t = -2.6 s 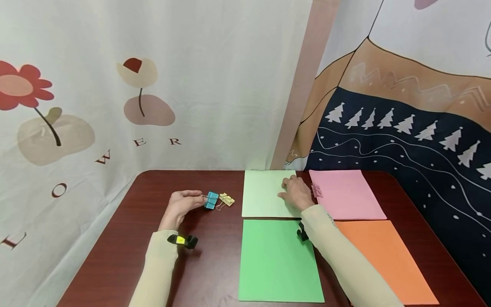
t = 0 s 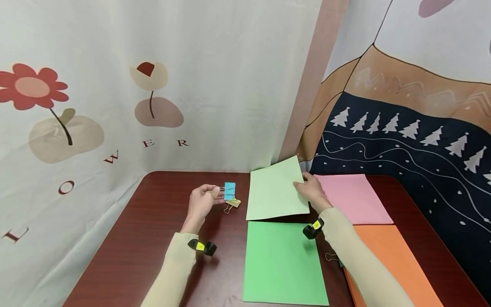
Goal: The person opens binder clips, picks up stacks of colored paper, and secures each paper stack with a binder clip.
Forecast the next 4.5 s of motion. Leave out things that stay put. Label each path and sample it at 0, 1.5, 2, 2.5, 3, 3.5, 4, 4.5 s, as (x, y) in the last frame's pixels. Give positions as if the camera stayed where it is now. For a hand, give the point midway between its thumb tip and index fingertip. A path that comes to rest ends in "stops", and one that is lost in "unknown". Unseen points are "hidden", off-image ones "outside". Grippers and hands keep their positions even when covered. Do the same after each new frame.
blue binder clip: (229, 191) (242, 193) (244, 193) (246, 193) (247, 190) (246, 186) stops
pale green paper stack: (277, 190) (290, 195) (287, 197) (283, 199) (281, 198) (278, 192) stops
left hand: (211, 188) (225, 190) (227, 191) (229, 192) (232, 188) (231, 184) (234, 181) (235, 180)
right hand: (290, 178) (308, 186) (304, 188) (300, 190) (298, 189) (294, 183) stops

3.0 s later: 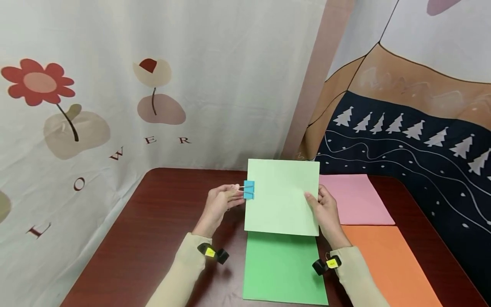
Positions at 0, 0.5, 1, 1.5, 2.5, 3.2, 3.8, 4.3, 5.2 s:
pale green paper stack: (282, 197) (274, 191) (274, 189) (274, 192) (274, 195) stops
left hand: (233, 187) (233, 182) (235, 180) (236, 179) (237, 183) (235, 186) (230, 183) (219, 193) (219, 200)
right hand: (300, 189) (296, 182) (294, 179) (292, 183) (293, 190) (290, 192) (291, 189) (297, 208) (297, 237)

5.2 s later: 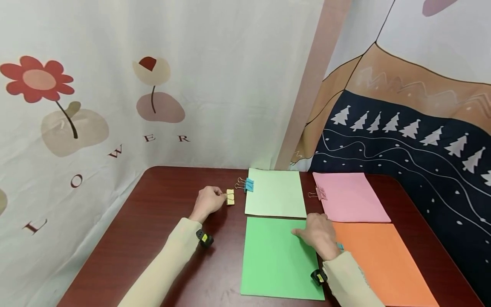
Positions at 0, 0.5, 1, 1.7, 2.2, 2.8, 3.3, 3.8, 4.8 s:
yellow binder clip: (230, 197) (227, 198) (225, 198) (225, 199) (226, 202) (234, 206) (242, 208) (245, 210) (250, 214)
bright green paper stack: (281, 257) (281, 257) (281, 257) (280, 256) (281, 253) (291, 234) (293, 219) (291, 220) (286, 221)
left hand: (218, 198) (214, 195) (214, 196) (213, 196) (213, 200) (220, 205) (227, 207) (230, 209) (237, 212)
right hand: (294, 234) (293, 234) (294, 233) (294, 231) (288, 220) (302, 204) (306, 191) (303, 191) (298, 195)

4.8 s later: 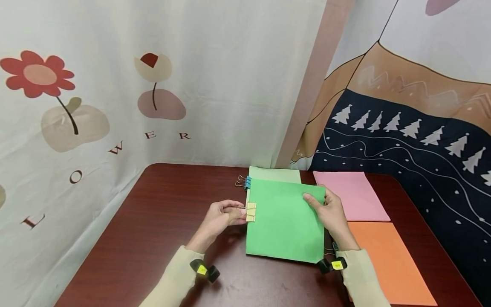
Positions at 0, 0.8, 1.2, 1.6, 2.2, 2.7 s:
yellow binder clip: (251, 212) (249, 226) (248, 239) (247, 243) (246, 242) hidden
bright green paper stack: (286, 219) (283, 236) (281, 250) (280, 255) stops
left hand: (238, 210) (236, 223) (235, 236) (235, 241) (234, 240) unknown
right hand: (299, 193) (294, 206) (292, 218) (290, 222) (289, 222) unknown

